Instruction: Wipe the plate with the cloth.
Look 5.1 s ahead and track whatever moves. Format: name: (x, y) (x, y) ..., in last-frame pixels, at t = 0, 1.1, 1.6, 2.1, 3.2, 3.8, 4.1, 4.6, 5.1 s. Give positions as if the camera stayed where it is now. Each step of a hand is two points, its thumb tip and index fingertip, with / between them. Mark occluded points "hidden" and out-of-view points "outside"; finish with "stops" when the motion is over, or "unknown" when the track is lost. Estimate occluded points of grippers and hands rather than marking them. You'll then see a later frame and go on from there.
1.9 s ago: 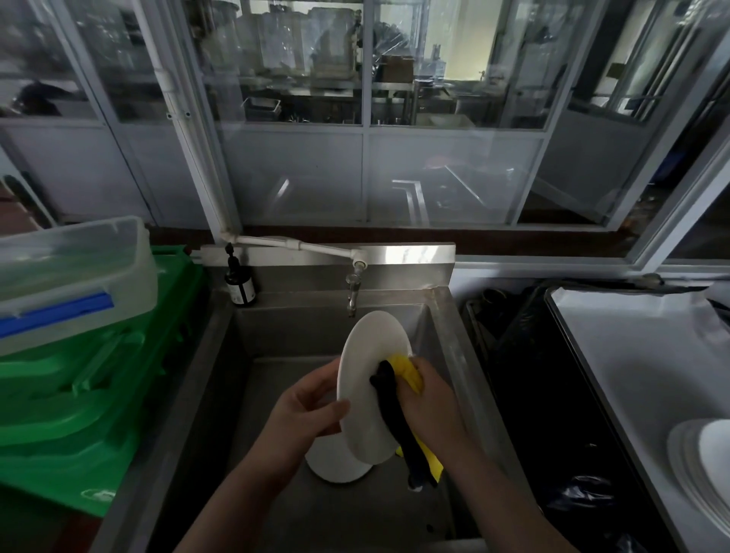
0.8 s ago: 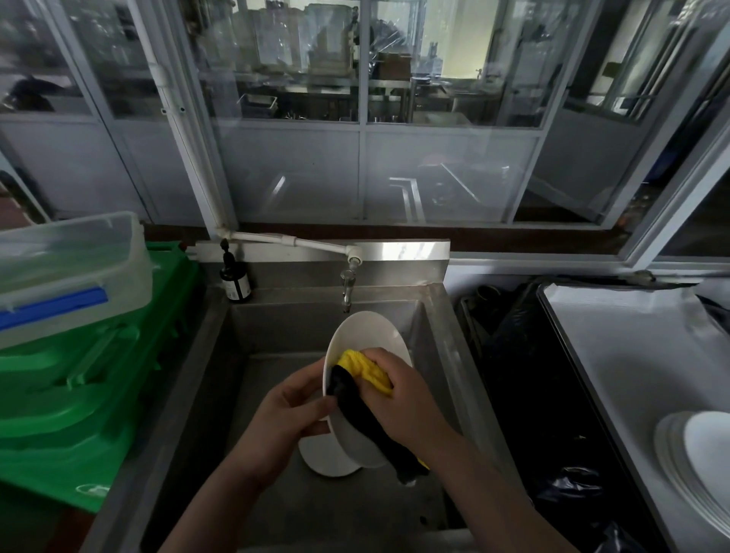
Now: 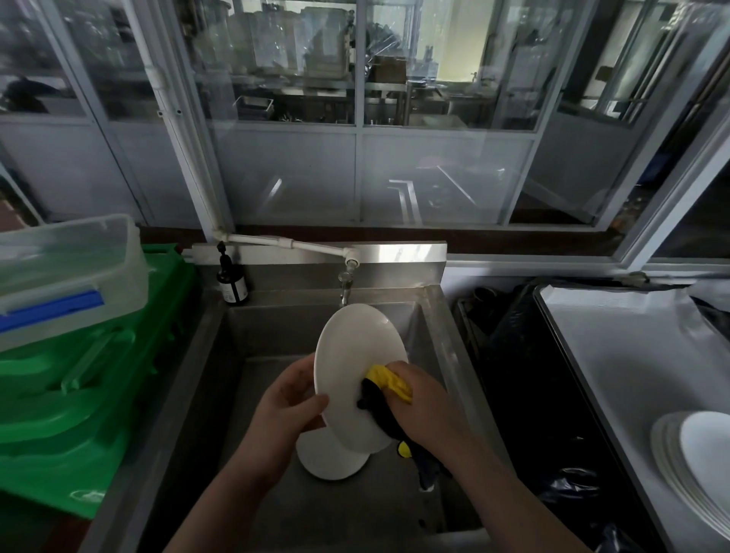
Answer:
white plate: (362, 379) (351, 375) (359, 390) (351, 383) (353, 388) (358, 397) (355, 393) stops
yellow and black cloth: (391, 415) (357, 410) (362, 412) (357, 417) (372, 439) (364, 425) (362, 419) (363, 424) (367, 426)
right hand: (379, 384)/(377, 376) (345, 377)/(348, 373) (343, 358)/(340, 358) (343, 391)/(340, 384) (361, 419)/(359, 419) (341, 376)/(341, 378) (343, 371)/(340, 372) (333, 389)/(340, 386) (336, 395)/(343, 391)

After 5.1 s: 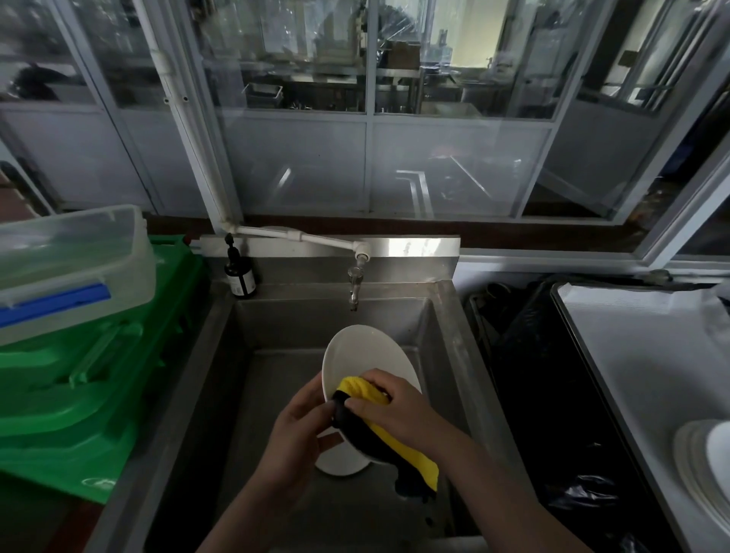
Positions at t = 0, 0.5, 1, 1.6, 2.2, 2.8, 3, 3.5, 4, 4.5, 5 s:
white plate: (371, 393) (369, 395) (368, 391) (373, 391) (375, 385) (388, 402) (389, 404) (388, 402) (378, 397) (373, 375) (379, 369)
yellow and black cloth: (379, 433) (378, 440) (393, 444) (433, 434) (480, 440) (496, 445) (496, 450) (484, 453) (502, 441) stops
left hand: (338, 407)/(341, 372) (334, 402)/(340, 375) (329, 393)/(333, 367) (333, 392)/(339, 366) (327, 387)/(336, 363) (342, 398)/(351, 375) (343, 399)/(350, 376) (339, 395)/(348, 379) (322, 397)/(335, 394) (310, 379)/(325, 369) (311, 380)/(325, 375)
right hand: (346, 398)/(353, 393) (343, 418)/(354, 399) (365, 443)/(373, 417) (414, 435)/(424, 415) (476, 400)/(485, 402) (523, 419)/(534, 414) (524, 424)/(538, 420) (501, 411)/(516, 387) (438, 391)/(432, 397) (438, 380)/(434, 387) (450, 364)/(438, 379)

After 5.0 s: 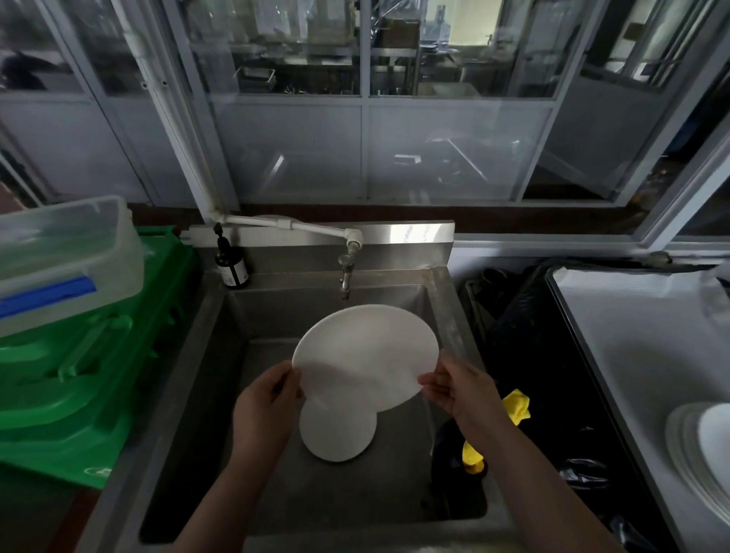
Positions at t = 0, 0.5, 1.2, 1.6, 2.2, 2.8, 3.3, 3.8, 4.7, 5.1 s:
white plate: (366, 358) (368, 384) (373, 375) (371, 378) (361, 385) (356, 386) (354, 389) (359, 391) (361, 400) (358, 405)
yellow and black cloth: (490, 429) (490, 429) (490, 429) (490, 429) (491, 425) (489, 427) (470, 430) (464, 396) (422, 383) (353, 359)
left hand: (297, 371)/(310, 365) (297, 366)/(308, 347) (311, 375)/(322, 373) (313, 368)/(326, 368) (308, 369)/(320, 377) (300, 371)/(311, 377) (299, 372)/(309, 380) (309, 365)/(318, 376) (325, 376)/(337, 372) (330, 377)/(345, 376)
right hand: (438, 351)/(427, 367) (430, 368)/(427, 362) (438, 368)/(435, 360) (436, 373)/(433, 367) (453, 476)/(441, 438) (449, 454)/(445, 431) (467, 450)/(455, 426) (468, 373)/(462, 352) (415, 340)/(408, 328) (337, 365)/(334, 344)

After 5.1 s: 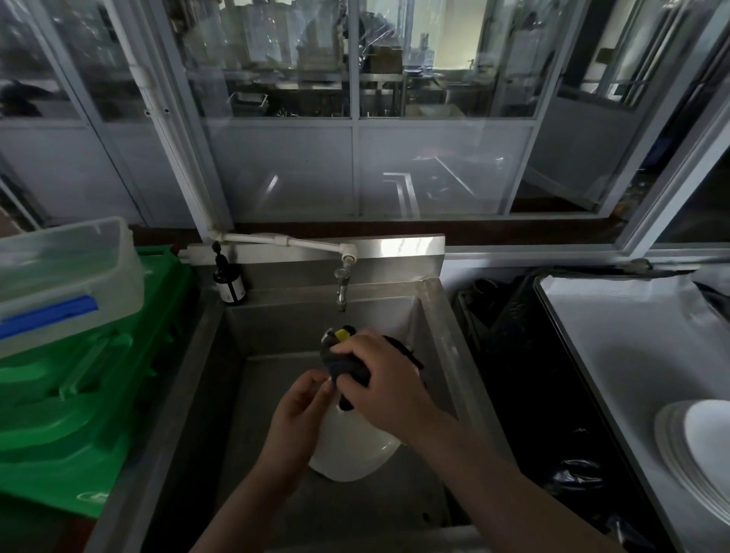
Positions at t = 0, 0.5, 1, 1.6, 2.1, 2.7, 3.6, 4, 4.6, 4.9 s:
white plate: (358, 410) (355, 405) (367, 369) (368, 374) (362, 371) (366, 402) (367, 380) (369, 381) (365, 380) (368, 375)
yellow and black cloth: (354, 363) (411, 399) (424, 431) (432, 371) (432, 359) (423, 385) (376, 352) (356, 377) (425, 393) (431, 400)
left hand: (331, 384)/(345, 383) (320, 373)/(335, 369) (316, 351)/(333, 346) (332, 357)/(346, 355) (335, 349)/(349, 349) (334, 365)/(353, 358) (329, 363)/(346, 356) (324, 365)/(342, 362) (319, 356)/(338, 351) (319, 353)/(338, 346)
right hand: (338, 371)/(334, 351) (402, 326)/(398, 320) (426, 373)/(416, 377) (440, 329)/(437, 324) (417, 319)/(406, 302) (410, 338)/(403, 323) (361, 365)/(360, 345) (338, 400)/(332, 375) (424, 340)/(422, 325) (437, 346)/(436, 335)

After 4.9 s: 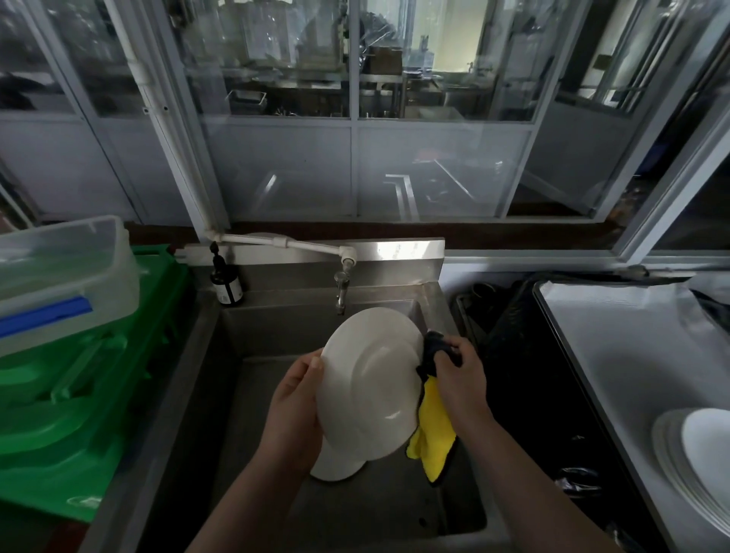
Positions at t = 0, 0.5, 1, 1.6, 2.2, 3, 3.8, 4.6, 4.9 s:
white plate: (370, 383) (369, 374) (383, 363) (402, 351) (408, 381) (419, 389) (411, 364) (408, 361) (399, 365)
yellow and black cloth: (432, 408) (417, 389) (397, 380) (400, 387) (451, 390) (488, 401) (458, 386) (448, 409) (448, 390)
left hand: (320, 360)/(339, 353) (322, 355)/(341, 351) (333, 347)/(351, 341) (345, 346)/(362, 339) (357, 361)/(370, 360) (353, 369)/(369, 363) (356, 352)/(368, 347) (350, 356)/(360, 347) (343, 361)/(357, 355)
right hand: (438, 353)/(437, 342) (414, 357)/(418, 335) (381, 388)/(379, 363) (390, 433)/(380, 404) (438, 377)/(434, 357) (484, 360)/(481, 344) (447, 406)/(438, 387) (438, 443)/(428, 419) (443, 417)/(434, 394)

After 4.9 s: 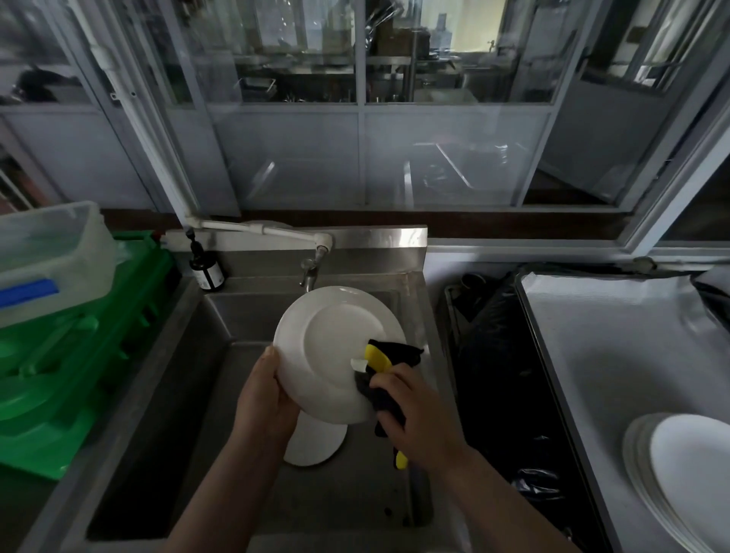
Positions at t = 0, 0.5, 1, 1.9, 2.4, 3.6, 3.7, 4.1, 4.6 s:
white plate: (339, 355) (346, 369) (349, 377) (322, 355) (318, 361) (330, 390) (330, 388) (331, 389) (340, 379)
yellow and black cloth: (383, 382) (410, 369) (421, 386) (388, 438) (387, 444) (434, 434) (437, 433) (444, 439) (436, 442)
left hand: (280, 348)/(295, 343) (281, 354)/(303, 349) (278, 360)/(300, 352) (257, 362)/(275, 350) (253, 369)/(270, 357) (259, 379)/(276, 370) (260, 378)/(277, 371) (264, 378)/(284, 369) (268, 366)/(292, 359)
right hand: (375, 409)/(368, 385) (400, 355)/(390, 335) (417, 359)/(414, 339) (382, 405)/(387, 383) (386, 404)/(390, 383) (460, 402)/(467, 389) (466, 408)/(474, 394) (480, 427)/(489, 416) (450, 373)/(459, 360)

